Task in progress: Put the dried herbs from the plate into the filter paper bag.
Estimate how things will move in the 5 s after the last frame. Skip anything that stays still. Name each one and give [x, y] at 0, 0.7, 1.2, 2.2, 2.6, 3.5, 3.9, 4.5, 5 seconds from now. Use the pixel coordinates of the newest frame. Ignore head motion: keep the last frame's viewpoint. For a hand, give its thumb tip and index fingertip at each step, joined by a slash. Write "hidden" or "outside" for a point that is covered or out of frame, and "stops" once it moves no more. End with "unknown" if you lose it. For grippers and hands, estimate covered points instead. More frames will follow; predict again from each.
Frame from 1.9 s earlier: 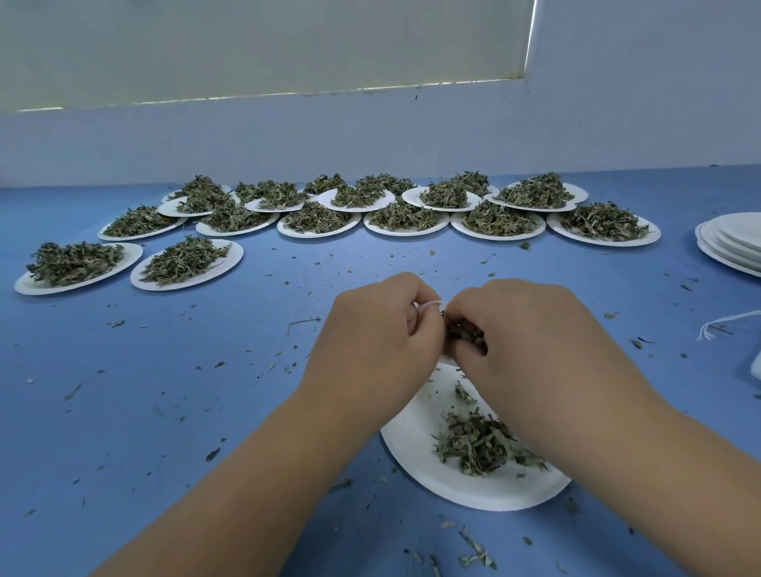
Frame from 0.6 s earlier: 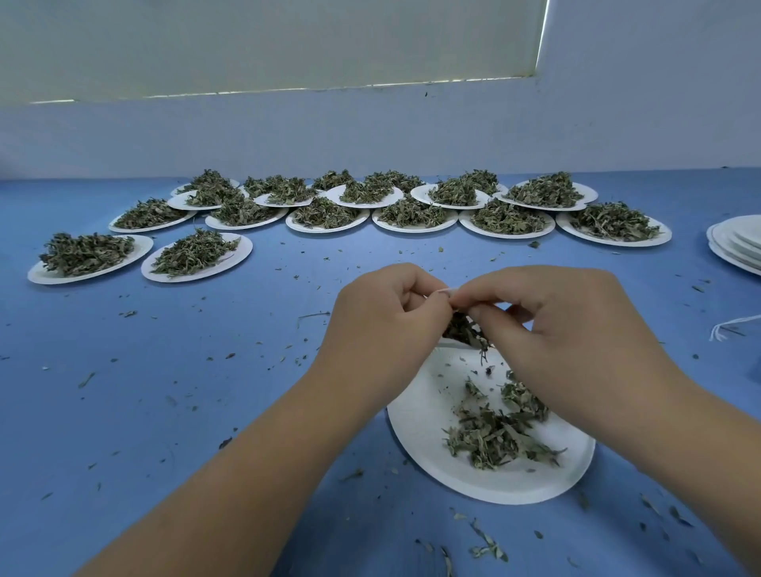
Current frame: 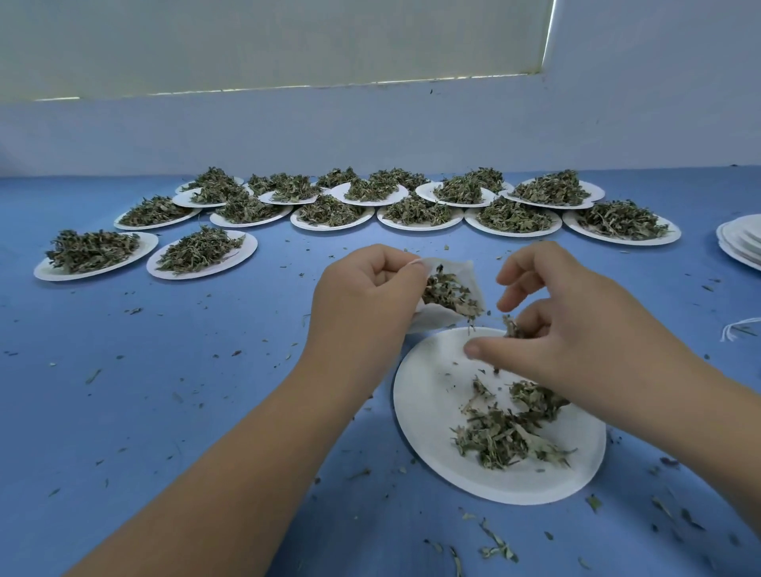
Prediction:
white drawstring filter bag: [445, 297] [466, 319] [463, 323] [479, 320] [470, 311] [464, 312] [466, 314] [457, 305] [469, 322]
small clump of dried herbs: [448, 293] [474, 305] [466, 317] [469, 320] [460, 306] [458, 307] [458, 308] [448, 300] hidden
bunch of dried green herbs: [505, 431] [505, 431] [505, 431] [505, 431] [505, 431] [504, 433] [506, 435] [490, 439] [537, 362]
left hand: [425, 261]/[427, 280] [460, 286]/[470, 300] [455, 282]/[467, 296] [457, 286]/[473, 298] [437, 273]/[455, 282] [432, 272]/[453, 279] [435, 271]/[450, 280] [422, 264]/[433, 273] [440, 283]/[444, 291]
right hand: [457, 353]/[492, 289] [469, 314]/[470, 329] [462, 310]/[448, 307] [451, 309]/[468, 294] [537, 363]/[515, 354] [520, 396]/[499, 403] [502, 401]/[478, 404] [486, 444]/[455, 432] [528, 366]/[505, 361]

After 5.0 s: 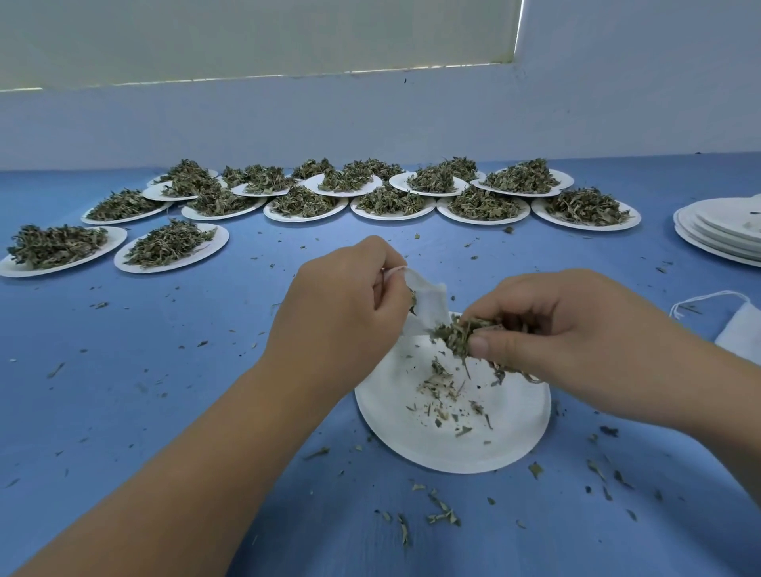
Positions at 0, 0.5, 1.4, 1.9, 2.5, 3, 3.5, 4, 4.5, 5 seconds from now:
white drawstring filter bag: [423, 305] [441, 311] [440, 311] [424, 308] [403, 296] [402, 286] [413, 293] [421, 303] [390, 282] [379, 276]
bunch of dried green herbs: [476, 338] [475, 325] [463, 315] [430, 307] [407, 298] [409, 284] [401, 281] [392, 278] [384, 275] [380, 270]
left hand: [394, 267]/[400, 275] [420, 280]/[425, 288] [423, 283]/[434, 297] [410, 273]/[423, 284] [388, 249]/[398, 263] [383, 241]/[392, 257] [402, 257]/[410, 271] [411, 268]/[423, 279] [368, 233]/[376, 246] [355, 225]/[368, 231]
right hand: [469, 342]/[450, 339] [462, 323]/[455, 339] [444, 328]/[440, 313] [422, 301]/[414, 301] [418, 321]/[401, 292] [432, 325]/[407, 280] [395, 353]/[405, 333] [410, 343]/[418, 341] [456, 265]/[438, 252] [467, 437]/[436, 363]

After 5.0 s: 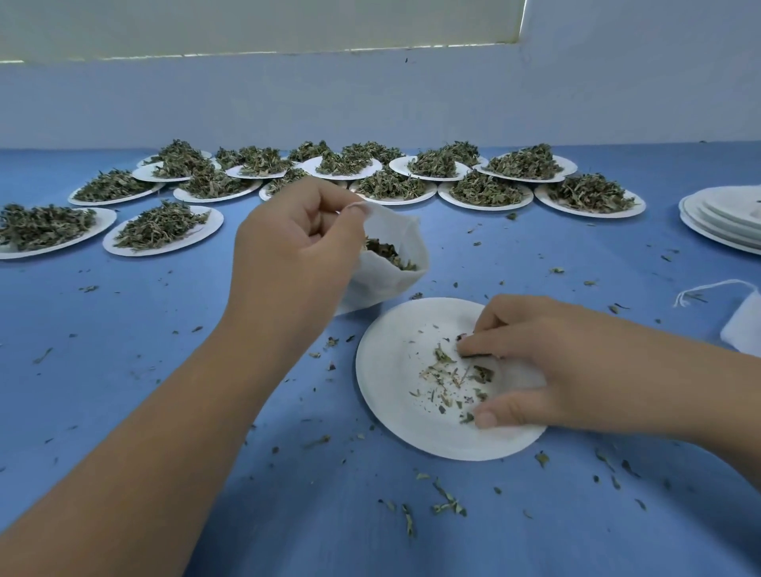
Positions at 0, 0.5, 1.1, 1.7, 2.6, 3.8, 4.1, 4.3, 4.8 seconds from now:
white drawstring filter bag: [383, 259] [394, 262] [399, 268] [402, 269] [402, 269] [406, 270] [407, 272] [410, 272] [412, 268]
bunch of dried green herbs: [384, 252] [393, 262] [398, 267] [398, 269] [398, 269] [401, 273] [404, 275] [405, 274] [404, 268]
left hand: [358, 205]/[372, 211] [368, 213]/[384, 222] [374, 219]/[387, 227] [374, 226]/[390, 233] stops
right hand: [474, 425]/[439, 351] [465, 360]/[454, 377] [459, 338]/[435, 318] [437, 402]/[429, 362] [458, 351]/[455, 365] [425, 401]/[385, 380] [418, 398]/[390, 399] [429, 394]/[390, 397] [454, 325]/[459, 338]

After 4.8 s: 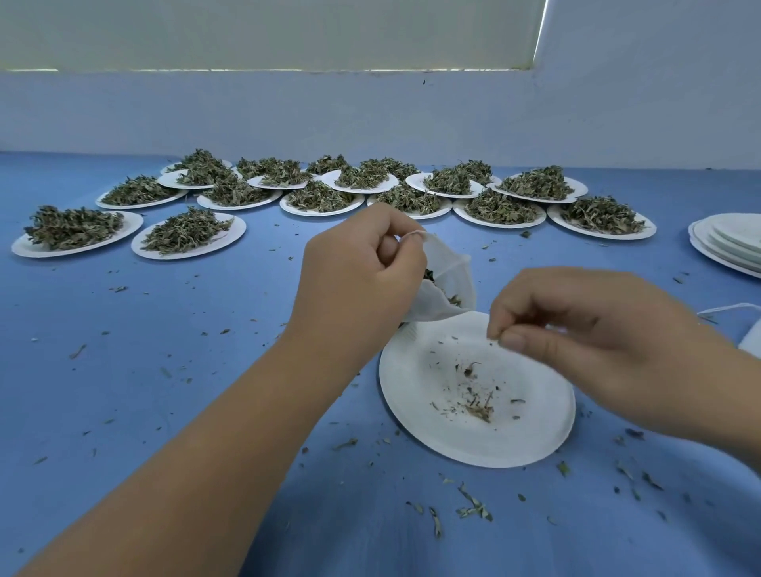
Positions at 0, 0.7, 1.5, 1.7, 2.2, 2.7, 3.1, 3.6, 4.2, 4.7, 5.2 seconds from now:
white drawstring filter bag: [441, 281] [437, 281] [439, 285] [439, 285] [459, 303] [473, 306] [508, 318] [516, 331] [530, 336] [482, 309] [455, 290]
bunch of dried green herbs: [433, 281] [430, 280] [433, 285] [433, 285] hidden hidden hidden hidden hidden hidden [455, 288]
left hand: [411, 239]/[427, 248] [413, 236]/[426, 247] [415, 240]/[428, 252] [414, 243]/[427, 253] [436, 259]/[452, 269] [451, 268]/[468, 276] [493, 294]/[514, 301] [516, 304]/[540, 304] [531, 313]/[556, 318] [471, 239]/[475, 222] [454, 329]/[441, 245]
right hand: [484, 336]/[491, 348] [499, 248]/[489, 265] [459, 390]/[435, 393] [464, 378]/[459, 400] [488, 323]/[489, 325] [466, 325]/[471, 280] [475, 304]/[471, 297] [478, 319]/[482, 303] [491, 317]/[491, 322] [501, 283]/[495, 289] [496, 251]/[472, 259]

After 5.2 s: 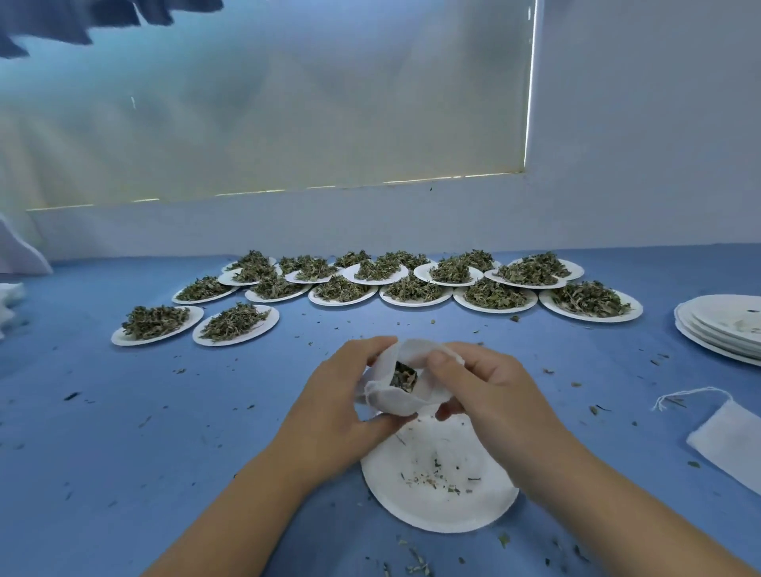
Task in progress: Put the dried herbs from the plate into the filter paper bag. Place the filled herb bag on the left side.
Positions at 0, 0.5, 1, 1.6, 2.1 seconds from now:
white drawstring filter bag: [407, 378] [19, 377] outside outside outside
left hand: [413, 409]/[401, 343] [60, 422]/[38, 388] outside outside outside
right hand: [429, 351]/[403, 359] [54, 316]/[16, 348] outside outside outside

